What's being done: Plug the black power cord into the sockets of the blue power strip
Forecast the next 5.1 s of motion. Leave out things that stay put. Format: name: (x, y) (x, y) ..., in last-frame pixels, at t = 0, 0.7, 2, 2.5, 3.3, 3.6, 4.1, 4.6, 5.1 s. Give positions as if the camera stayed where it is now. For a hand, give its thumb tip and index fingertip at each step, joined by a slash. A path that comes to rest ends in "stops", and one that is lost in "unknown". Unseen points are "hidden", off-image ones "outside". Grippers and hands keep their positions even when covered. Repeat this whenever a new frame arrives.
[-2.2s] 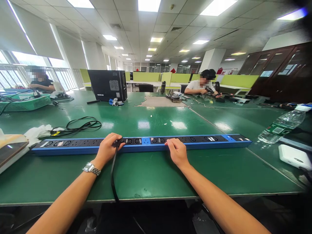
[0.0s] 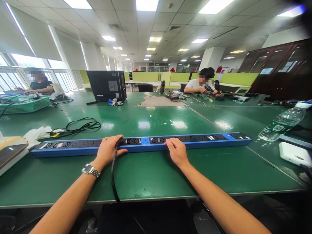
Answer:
black power cord with plug: (113, 171) (111, 171) (127, 166) (145, 166) stops
left hand: (127, 150)/(123, 137) (127, 148)/(123, 137) (137, 139)/(135, 135) (148, 141)/(146, 137) (150, 147)/(149, 138) (150, 146)/(149, 138) (144, 141)/(148, 138) (145, 141)/(148, 138) (145, 142)/(147, 136)

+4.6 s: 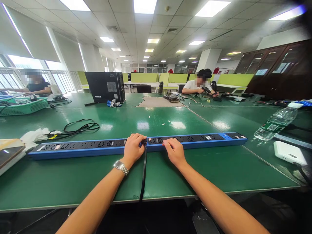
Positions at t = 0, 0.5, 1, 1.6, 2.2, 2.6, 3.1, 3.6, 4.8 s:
black power cord with plug: (145, 168) (145, 167) (145, 168) (143, 168) (143, 168) (131, 164) (141, 167) (142, 167) (144, 168)
left hand: (143, 142)/(147, 139) (143, 142)/(145, 136) (143, 142)/(145, 137) (143, 141)/(145, 137) (143, 142)/(145, 137) (138, 136)/(136, 130) (144, 141)/(144, 135) (143, 141)/(146, 134) (144, 142)/(147, 136)

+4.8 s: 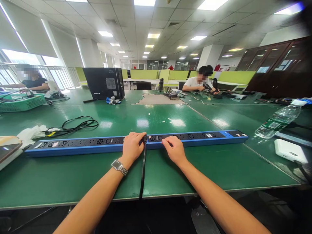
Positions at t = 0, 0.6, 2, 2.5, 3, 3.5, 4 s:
black power cord with plug: (144, 166) (144, 166) (144, 165) (143, 165) (143, 165) (136, 163) (140, 165)
left hand: (144, 140)/(147, 134) (148, 144)/(147, 136) (143, 140)/(145, 134) (143, 140)/(145, 135) (142, 140)/(144, 135) (140, 135)/(138, 129) (144, 139)/(145, 133)

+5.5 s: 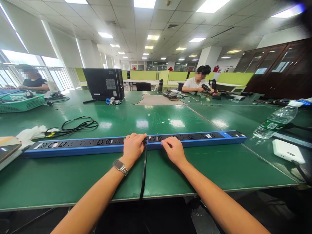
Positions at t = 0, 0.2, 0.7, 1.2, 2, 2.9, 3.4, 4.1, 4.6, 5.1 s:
black power cord with plug: (145, 166) (144, 167) (144, 166) (144, 166) (169, 173) (194, 166) (190, 166) (185, 164) (181, 164) (187, 164)
left hand: (143, 140)/(147, 136) (144, 141)/(147, 135) (144, 140)/(145, 134) (144, 139)/(144, 134) (155, 152)/(150, 147) (152, 146)/(149, 145) (150, 144)/(148, 145) (149, 144)/(148, 145) (149, 144)/(148, 146) (149, 145)/(149, 140)
right hand: (162, 141)/(163, 147) (163, 141)/(162, 147) (163, 141)/(163, 147) (163, 140)/(163, 148) (153, 154)/(153, 147) (172, 135)/(171, 137) (171, 134)/(172, 136) (168, 135)/(169, 132) (167, 134)/(168, 134) (169, 133)/(169, 135)

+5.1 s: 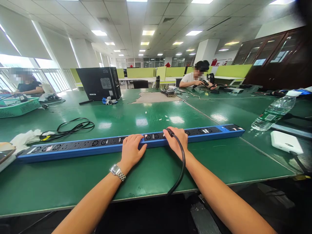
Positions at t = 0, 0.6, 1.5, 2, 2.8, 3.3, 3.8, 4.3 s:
black power cord with plug: (184, 161) (177, 162) (178, 161) (177, 161) (179, 161) (184, 159) (181, 160) (180, 160)

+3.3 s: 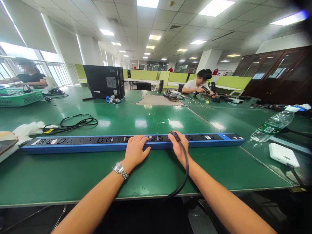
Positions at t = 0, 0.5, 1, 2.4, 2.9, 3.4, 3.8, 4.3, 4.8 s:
black power cord with plug: (187, 163) (185, 164) (183, 164) (182, 164) (181, 165) (182, 164) (182, 164) (205, 163) (194, 165)

